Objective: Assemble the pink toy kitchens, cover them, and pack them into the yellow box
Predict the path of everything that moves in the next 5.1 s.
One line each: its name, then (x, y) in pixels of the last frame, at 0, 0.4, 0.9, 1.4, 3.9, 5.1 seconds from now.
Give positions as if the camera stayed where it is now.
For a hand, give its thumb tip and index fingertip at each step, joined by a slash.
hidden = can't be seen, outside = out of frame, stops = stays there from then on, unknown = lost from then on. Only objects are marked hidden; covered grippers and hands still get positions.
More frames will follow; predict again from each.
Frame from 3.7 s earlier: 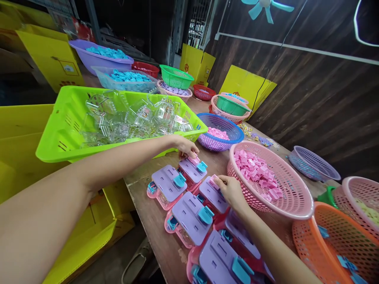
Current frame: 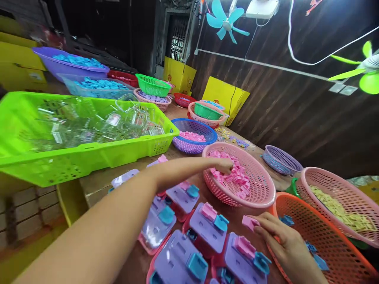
pink toy clip: hidden (153, 161) (126, 175) (133, 180) (134, 174) (134, 174)
pink toy clip: (250, 223) (184, 222) (149, 208) (150, 208) (154, 209) (154, 209)
pink toy clip: hidden hidden hidden hidden (235, 171) (183, 258)
right hand: (255, 228)/(245, 221) (190, 218)/(190, 232) (157, 201)/(156, 212) (157, 201)/(156, 212) unknown

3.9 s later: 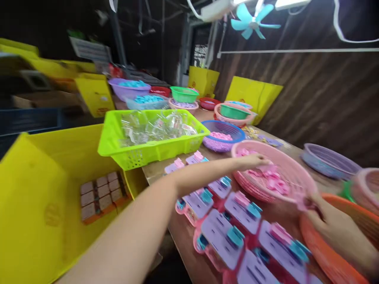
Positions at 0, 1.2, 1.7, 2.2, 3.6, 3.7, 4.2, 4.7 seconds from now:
pink toy clip: (266, 163) (223, 221) (225, 226) (225, 225) (222, 219) (222, 220) hidden hidden
pink toy clip: hidden (263, 253) (263, 259) (262, 266) (257, 258) (262, 265) hidden hidden
left hand: (273, 164)/(272, 170) (230, 224)/(227, 227) (230, 231)/(226, 230) (228, 226)/(227, 230) (233, 230)/(225, 229) (232, 231)/(231, 223) (255, 169)/(258, 168) (269, 164)/(267, 161)

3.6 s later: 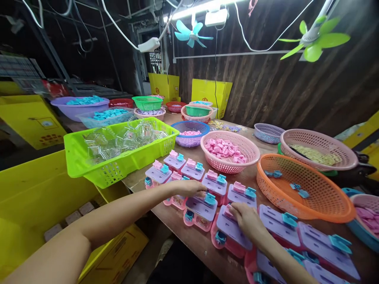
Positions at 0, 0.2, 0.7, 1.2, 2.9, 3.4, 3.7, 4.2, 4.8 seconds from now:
left hand: (206, 197)/(201, 199) (205, 197)/(205, 193) (218, 152)/(221, 151) (227, 145)/(226, 144) (279, 247)/(279, 246) (283, 243)/(276, 246) (281, 242)/(276, 247) (284, 242)/(283, 249) (281, 230)/(288, 220)
right hand: (231, 207)/(232, 217) (231, 202)/(232, 210) (241, 154)/(242, 154) (237, 159)/(238, 158) (333, 263)/(331, 269) (335, 265)/(331, 272) (338, 265)/(330, 269) (337, 266)/(329, 269) (334, 269)/(324, 271)

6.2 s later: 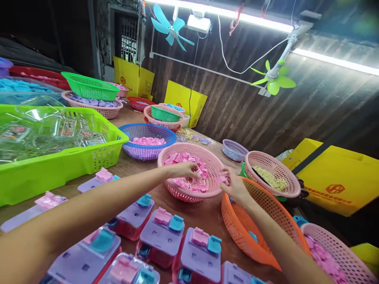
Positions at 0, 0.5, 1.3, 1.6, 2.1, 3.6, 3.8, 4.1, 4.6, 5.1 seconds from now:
pink toy clip: (198, 171) (211, 251) (251, 281) (248, 277) (250, 280) (246, 277) (246, 275) (245, 273) stops
pink toy clip: (224, 181) (297, 277) outside outside outside outside outside outside outside outside
small pink basket nested in a blue basket: (329, 254) (329, 254) (329, 254) (329, 254) (329, 254) (329, 254) (329, 254) (329, 254) (329, 254) (335, 264)
left hand: (202, 178)/(199, 176) (220, 254)/(210, 256) (254, 279)/outside (249, 274)/(242, 282) (246, 275)/(241, 280) (252, 280)/(253, 273) (251, 277)/(251, 269) (251, 276)/(251, 268) outside outside
right hand: (222, 182)/(220, 171) outside/(299, 266) outside/(287, 283) outside/(286, 283) outside outside outside outside outside outside

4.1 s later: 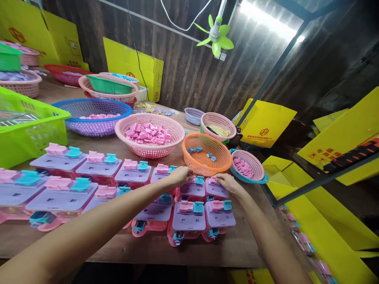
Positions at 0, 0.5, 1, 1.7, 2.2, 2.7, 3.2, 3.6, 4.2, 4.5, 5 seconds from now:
small pink basket nested in a blue basket: (247, 166) (247, 166) (247, 167) (222, 144) (206, 153) stops
round pink toy knob: hidden hidden hidden hidden hidden hidden hidden (198, 150) (199, 185) stops
round pink toy knob: hidden hidden hidden hidden hidden hidden hidden hidden (233, 180) (233, 194) (226, 190)
left hand: (192, 178)/(194, 177) (178, 199)/(188, 192) (184, 228)/(197, 217) (185, 171)/(194, 158) (200, 152)/(200, 153) unknown
right hand: (216, 179)/(212, 180) (232, 178)/(232, 171) (242, 178)/(243, 175) (230, 161)/(226, 157) (215, 157)/(212, 153) (207, 160)/(204, 155) (207, 158)/(208, 156) (208, 158)/(209, 157) (234, 178)/(231, 176) (237, 191)/(232, 188) (231, 193)/(227, 189)

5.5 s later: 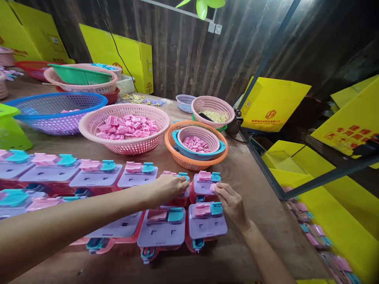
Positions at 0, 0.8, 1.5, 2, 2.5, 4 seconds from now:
right hand: (218, 193)/(212, 188) (220, 193)/(212, 186) (220, 196)/(213, 190) (204, 145)/(204, 145) (201, 143)/(202, 142) (138, 185)/(140, 186)

